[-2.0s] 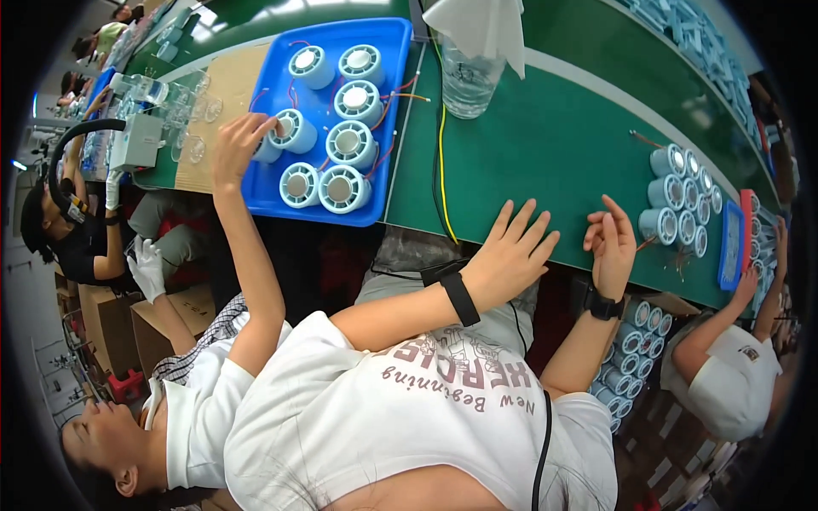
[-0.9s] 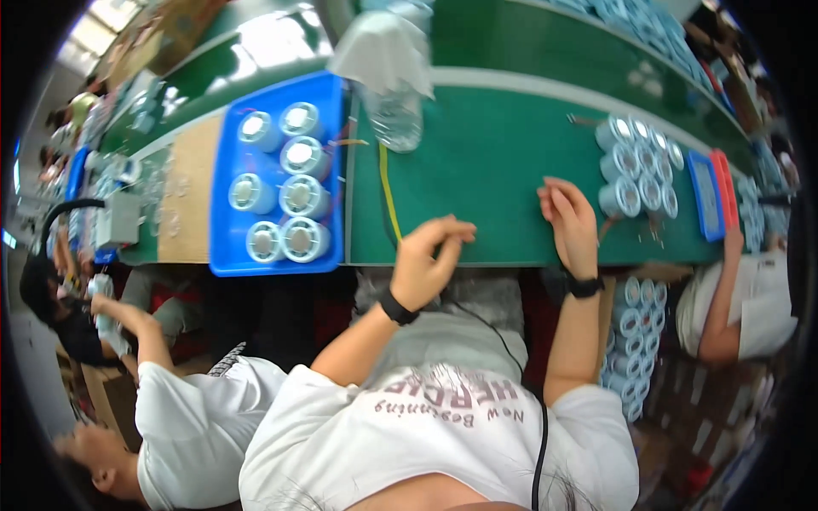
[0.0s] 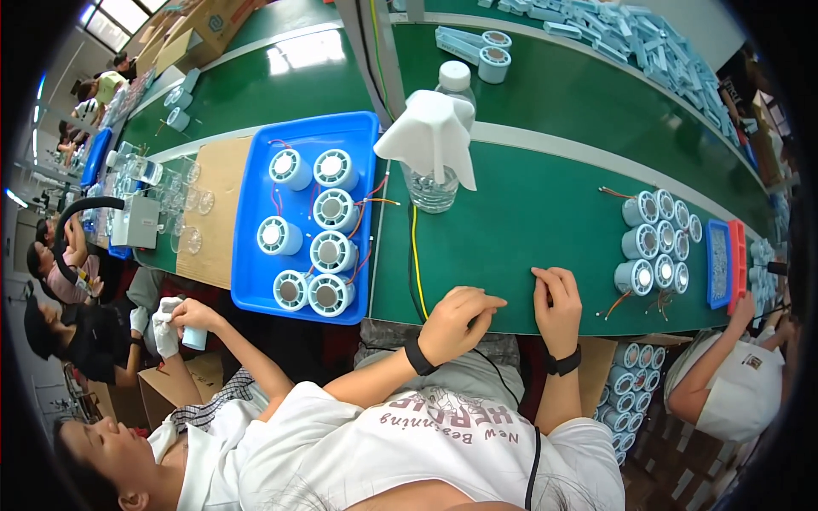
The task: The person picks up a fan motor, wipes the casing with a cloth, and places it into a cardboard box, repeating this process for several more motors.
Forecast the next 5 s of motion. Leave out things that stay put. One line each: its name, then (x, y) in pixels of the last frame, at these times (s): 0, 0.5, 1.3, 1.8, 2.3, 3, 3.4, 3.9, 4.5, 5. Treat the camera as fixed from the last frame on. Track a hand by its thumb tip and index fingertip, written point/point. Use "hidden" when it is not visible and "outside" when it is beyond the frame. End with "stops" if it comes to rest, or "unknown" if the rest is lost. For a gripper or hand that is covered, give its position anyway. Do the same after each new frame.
left hand: (487, 310)/(501, 304) (479, 297)/(491, 291) (423, 247)/(442, 234) (435, 254)/(450, 242) (447, 270)/(464, 264) (443, 278)/(462, 275) (424, 280)/(447, 275) (341, 368)/(354, 362) (445, 377)/(456, 375) (516, 351)/(535, 353)
right hand: (541, 284)/(540, 274) (551, 275)/(546, 268) (551, 262)/(552, 250) (570, 258)/(561, 248) (564, 272)/(555, 260) (555, 278)/(550, 269) (571, 276)/(564, 260) (589, 291)/(580, 282) (579, 281)/(573, 266) (612, 307)/(604, 295)

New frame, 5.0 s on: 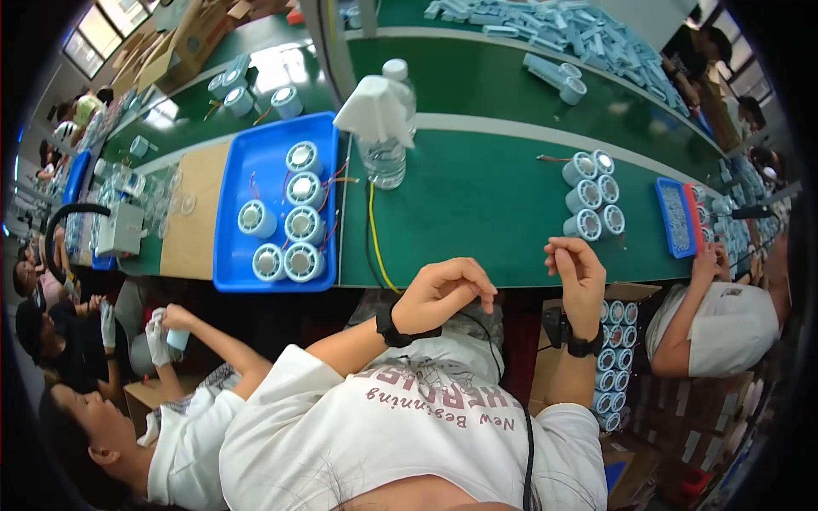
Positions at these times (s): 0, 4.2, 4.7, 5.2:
right hand: (560, 246)/(550, 236) (521, 217)/(513, 208) unknown

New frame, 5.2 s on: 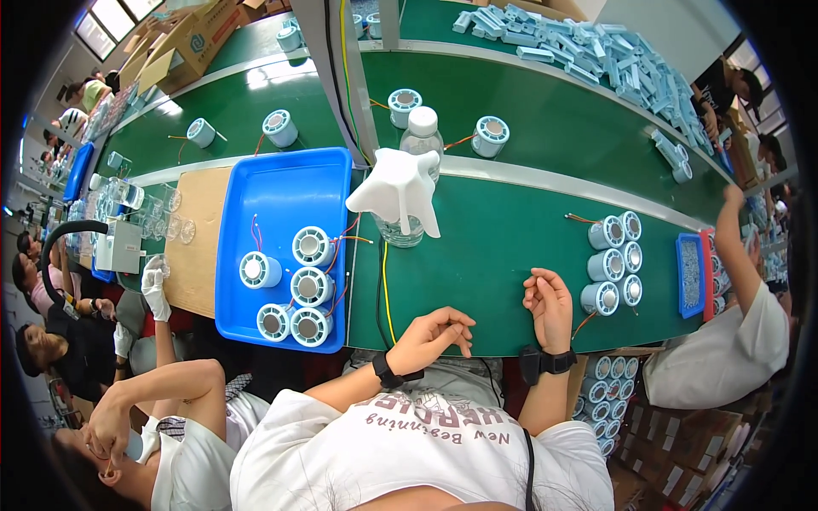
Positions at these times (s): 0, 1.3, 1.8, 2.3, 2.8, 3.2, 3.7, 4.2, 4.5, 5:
light blue fan motor: (489, 135) (518, 260) (522, 328) (524, 334) (532, 338) (668, 238) (650, 234) stops
light blue fan motor: (404, 107) (404, 107) (404, 107) (404, 107) (404, 107) (404, 107) (404, 107) (560, 140) (543, 216) (549, 337)
left hand: (459, 327)/(471, 326) (475, 333)/(472, 273) (506, 369)/(500, 288) (514, 359)/(508, 291) (494, 318)/(525, 338) (462, 298)/(491, 302) (471, 309)/(491, 311) (454, 326)/(476, 318) (486, 319)/(480, 264) (531, 335)/(550, 325)

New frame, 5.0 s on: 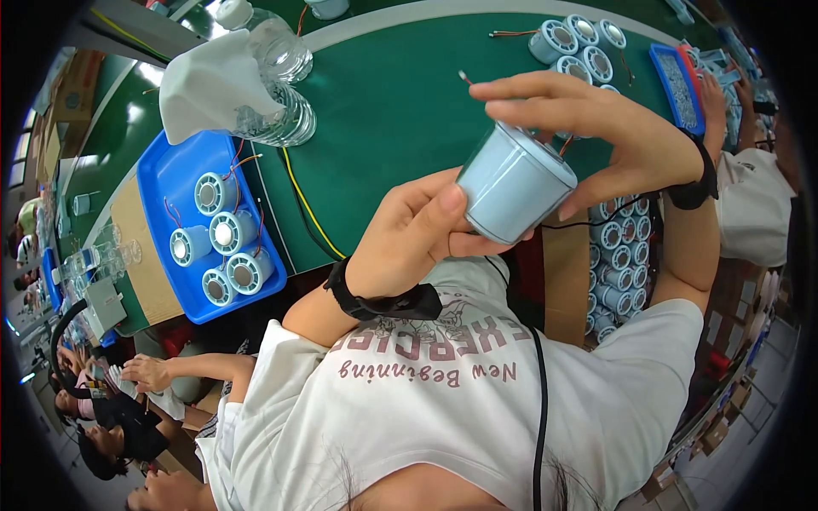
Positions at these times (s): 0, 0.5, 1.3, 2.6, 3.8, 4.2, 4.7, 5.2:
light blue fan motor: (514, 183) (514, 183) (542, 226) (633, 70) hidden (623, 64) stops
light blue fan motor: (327, 6) (327, 6) (327, 6) (327, 6) (467, 129) (509, 180) (499, 181) (565, 132)
left hand: (458, 187)/(502, 165) (442, 161)/(507, 173) (531, 284)/(533, 158) (452, 217)/(416, 126) (472, 184)/(422, 97) (476, 214)/(500, 169) (452, 197)/(464, 146) (411, 157)/(467, 151)
right hand: (560, 216)/(496, 114) (558, 229)/(500, 134) (608, 280)/(500, 123) (627, 77)/(634, 49) (524, 147)/(461, 68) (558, 206)/(496, 127) (564, 237)/(477, 127) (600, 177)/(569, 75)

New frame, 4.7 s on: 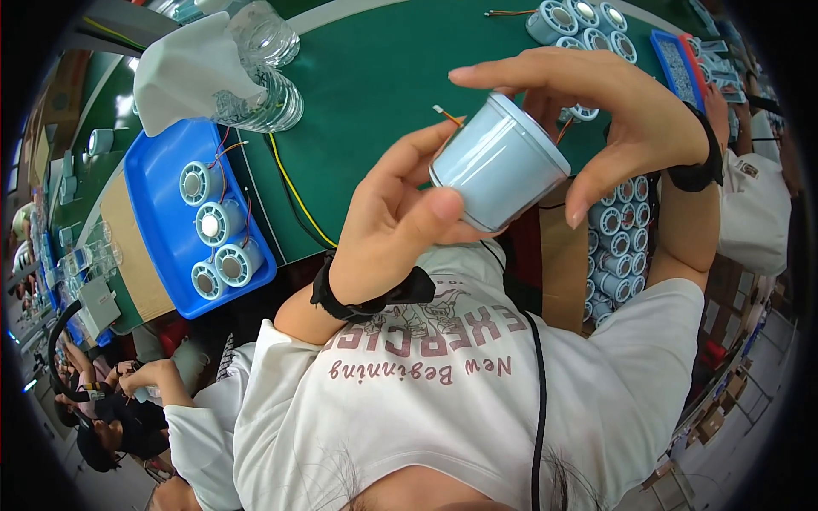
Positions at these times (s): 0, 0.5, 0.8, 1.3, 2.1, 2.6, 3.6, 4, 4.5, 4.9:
light blue fan motor: (500, 162) (569, 112) (666, 81) (634, 83) stops
light blue fan motor: outside outside outside outside outside (504, 132) (527, 138) (662, 5) (611, 126) (569, 178)
left hand: (448, 180)/(459, 126) (403, 138)/(463, 131) (375, 136)/(421, 118) (387, 145)/(428, 127) (412, 159)/(370, 88) (472, 168)/(453, 105) (444, 122)/(507, 138) (404, 127)/(463, 115) (529, 211)/(504, 81) (542, 254)/(538, 112)
right hand: (567, 223)/(474, 104) (604, 161)/(573, 53) (667, 106)/(674, 63) (636, 46)/outside (485, 19)/outside (556, 180)/(491, 73) (577, 192)/(492, 78) (660, 31)/outside (647, 183)/(558, 50) (634, 234)/(530, 93)

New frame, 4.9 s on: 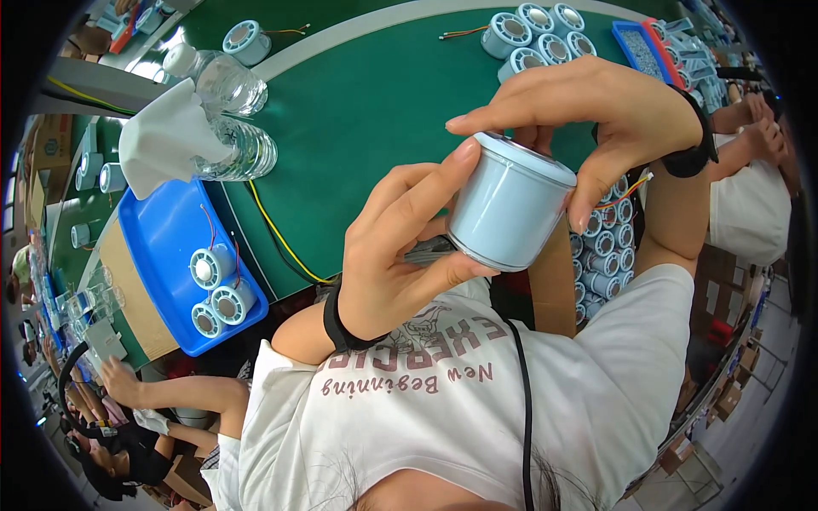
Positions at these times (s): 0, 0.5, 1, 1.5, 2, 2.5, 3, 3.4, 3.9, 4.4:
light blue fan motor: (510, 203) outside (596, 24) (594, 24) stops
light blue fan motor: (247, 42) (247, 42) (247, 42) (247, 42) (303, 86) (395, 208) (405, 198) (462, 153) (619, 57) (601, 49)
left hand: (495, 277)/(470, 146) (436, 234)/(404, 144) (353, 226)/(341, 182) (361, 245)/(359, 204) (319, 201)/(341, 162) (399, 219)/(432, 178) (437, 236)/(359, 194) (415, 223)/(381, 214) (363, 225)/(295, 200) (353, 227)/(306, 198)
right hand: (588, 246)/(462, 127) (592, 19)/outside (602, 41)/(584, 2) (364, 7)/outside (386, 88)/(327, 37) (481, 238)/(419, 113) (490, 228)/(411, 114) (550, 173)/(490, 60) (618, 61)/(630, 36) outside

